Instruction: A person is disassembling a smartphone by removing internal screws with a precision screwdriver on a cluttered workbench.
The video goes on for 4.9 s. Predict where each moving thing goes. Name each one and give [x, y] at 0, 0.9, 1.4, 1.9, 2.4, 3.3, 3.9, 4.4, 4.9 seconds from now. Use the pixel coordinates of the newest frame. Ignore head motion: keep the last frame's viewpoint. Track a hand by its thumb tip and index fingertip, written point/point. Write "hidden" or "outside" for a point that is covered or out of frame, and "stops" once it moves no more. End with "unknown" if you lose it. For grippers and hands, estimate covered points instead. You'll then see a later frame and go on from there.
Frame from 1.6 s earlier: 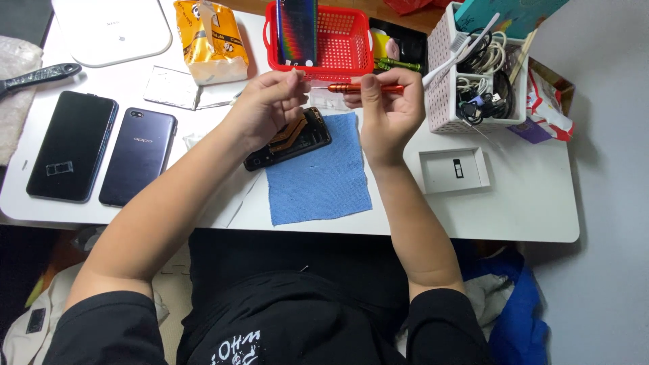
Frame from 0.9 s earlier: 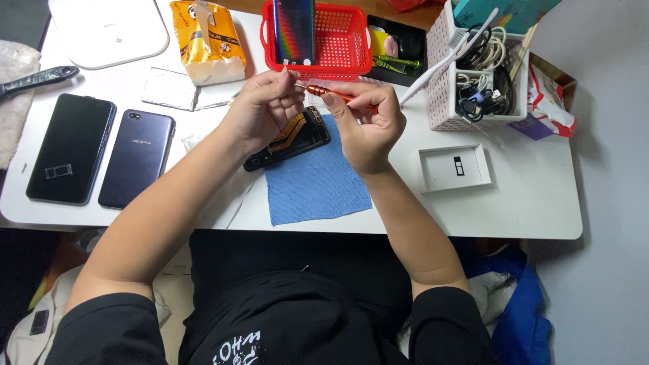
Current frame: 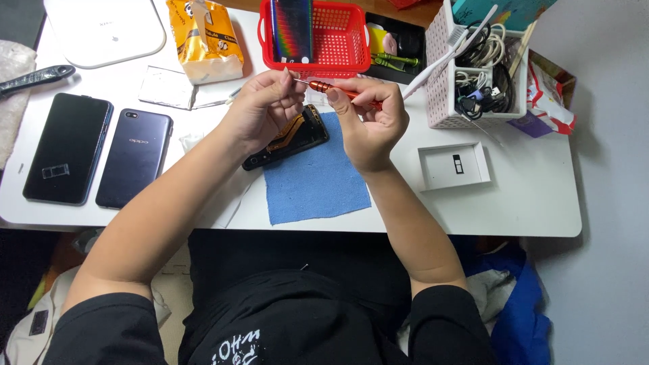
red-orange precision screwdriver: [342, 93] [339, 95] [336, 89] [341, 83] [336, 90] [331, 91] stops
left hand: [290, 78]/[294, 82] [294, 82]/[297, 86] [292, 71]/[298, 78] [288, 104]/[292, 104] stops
right hand: [333, 94]/[357, 99] [325, 92]/[347, 101] [323, 91]/[343, 78] [341, 84]/[359, 33] [330, 91]/[339, 41] [328, 94]/[332, 46] [316, 96]/[312, 58] [307, 97]/[316, 59] [316, 89]/[318, 54]

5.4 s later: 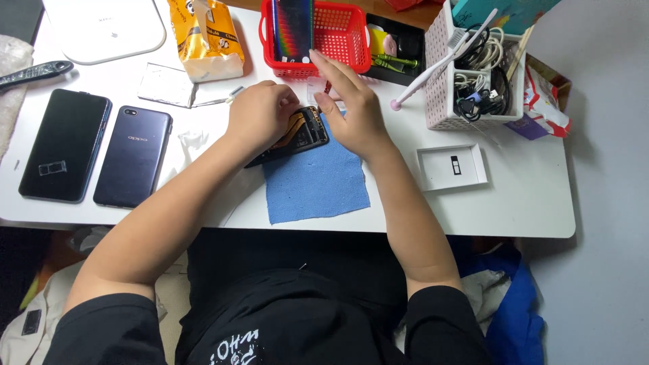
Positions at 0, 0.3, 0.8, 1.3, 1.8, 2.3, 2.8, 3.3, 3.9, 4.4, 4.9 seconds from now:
red-orange precision screwdriver: [329, 89] [331, 94] [329, 93] [330, 91] [330, 89] [331, 88] [350, 80] [347, 85] [348, 89] [353, 89] [355, 88]
right hand: [318, 91]/[313, 55] [313, 96]/[318, 62] [310, 97]/[317, 60] [311, 96]/[319, 58] [318, 93]/[320, 54] [321, 89]/[323, 49] [346, 71]/[353, 60] [338, 77]/[342, 74] [333, 81]/[342, 86] [333, 80]/[348, 89] [336, 79]/[352, 86]

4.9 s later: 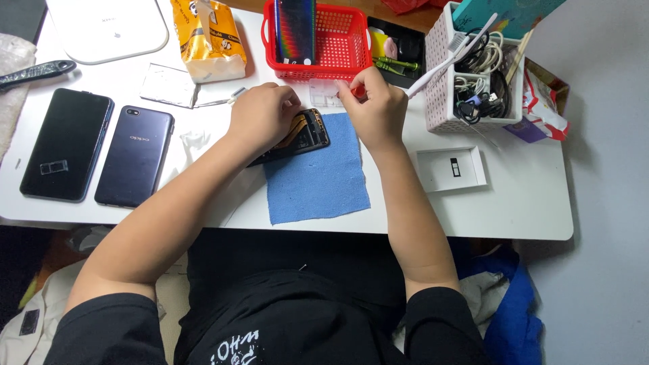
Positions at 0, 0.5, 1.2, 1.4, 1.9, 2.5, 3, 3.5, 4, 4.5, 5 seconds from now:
red-orange precision screwdriver: [357, 90] [356, 94] [360, 93] [361, 93] [356, 95] [362, 86] [352, 85] [352, 85] [345, 82] [346, 89] [346, 89]
left hand: [292, 109]/[293, 104] [292, 109]/[294, 104] [293, 109]/[294, 105] [293, 110]/[295, 105] [317, 111]/[309, 110] [304, 86]/[306, 87] [295, 75]/[300, 79] [296, 78]/[302, 79] [287, 69]/[291, 71] [292, 74]/[298, 77] [292, 73]/[297, 77]
right hand: [338, 81]/[354, 89] [336, 83]/[352, 93] [342, 80]/[357, 91] [342, 80]/[358, 90] [343, 81]/[362, 91] [368, 69]/[382, 81] [362, 73]/[377, 84] [362, 73]/[377, 84] [354, 86]/[365, 88] [354, 87]/[354, 89] [355, 85]/[356, 90]

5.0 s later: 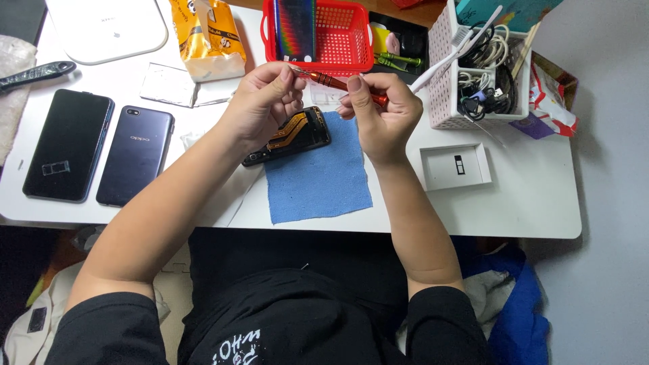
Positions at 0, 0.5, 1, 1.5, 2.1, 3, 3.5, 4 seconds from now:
red-orange precision screwdriver: [344, 86] [347, 86] [363, 74] [368, 75] [357, 82] [342, 85] [334, 91] [331, 93]
left hand: [290, 71]/[295, 74] [299, 76]/[303, 78] [314, 91]/[318, 91] [321, 88]/[322, 87] [319, 90]/[320, 90] [295, 106]/[287, 105] stops
right hand: [353, 82]/[354, 88] [352, 79]/[355, 85] [362, 72]/[350, 63] [350, 72]/[339, 75] [335, 82]/[331, 82] [329, 97]/[335, 93] [321, 103]/[324, 101] [318, 106]/[322, 103]

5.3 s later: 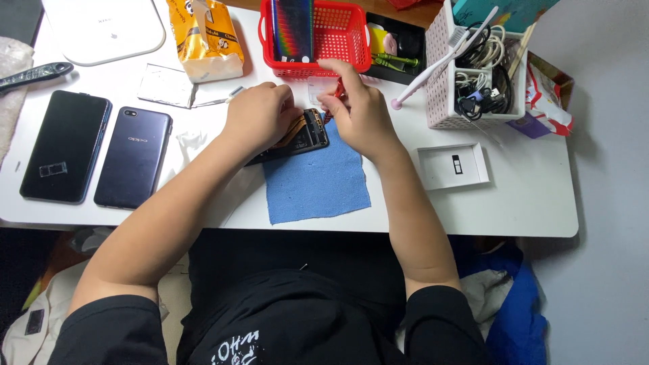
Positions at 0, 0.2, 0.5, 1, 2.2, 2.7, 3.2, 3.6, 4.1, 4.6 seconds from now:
red-orange precision screwdriver: [334, 101] [334, 108] [334, 103] [330, 102] [332, 101] [335, 103] [344, 95] [350, 90] [352, 91] [347, 88]
left hand: [295, 113]/[286, 108] [294, 113]/[286, 109] [294, 113]/[287, 109] [298, 109]/[285, 111] [296, 114]/[287, 109] [295, 115]/[287, 110] [296, 113]/[288, 109] [300, 109]/[286, 112] [300, 109]/[285, 112] [314, 119]/[311, 103]
right hand: [324, 95]/[324, 66] [311, 102]/[311, 85] [322, 105]/[311, 73] [319, 106]/[312, 66] [317, 109]/[311, 79] [324, 107]/[314, 76] [331, 100]/[331, 84] [339, 86]/[347, 89] [340, 87]/[346, 90] [337, 82]/[352, 71]

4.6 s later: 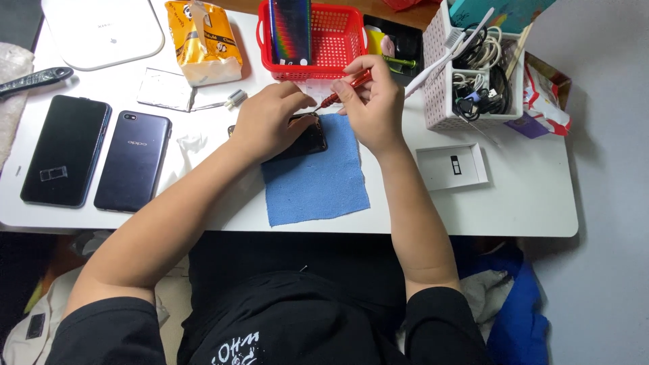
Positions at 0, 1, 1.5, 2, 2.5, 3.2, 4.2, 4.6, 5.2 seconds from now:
red-orange precision screwdriver: [345, 89] [349, 89] [350, 89] [345, 91] [340, 97] [331, 107] [324, 111] [325, 110] [331, 121]
left hand: [312, 120]/[309, 105] [318, 116]/[310, 112] [319, 117]/[310, 112] [320, 117]/[311, 114] [289, 112]/[285, 113] stops
right hand: [334, 83]/[349, 72] [342, 78]/[357, 69] [341, 79]/[355, 71] [337, 81]/[351, 73] [331, 87]/[338, 78] [318, 101]/[316, 90] [313, 105]/[312, 96] [311, 108]/[307, 95] [303, 117]/[302, 105]

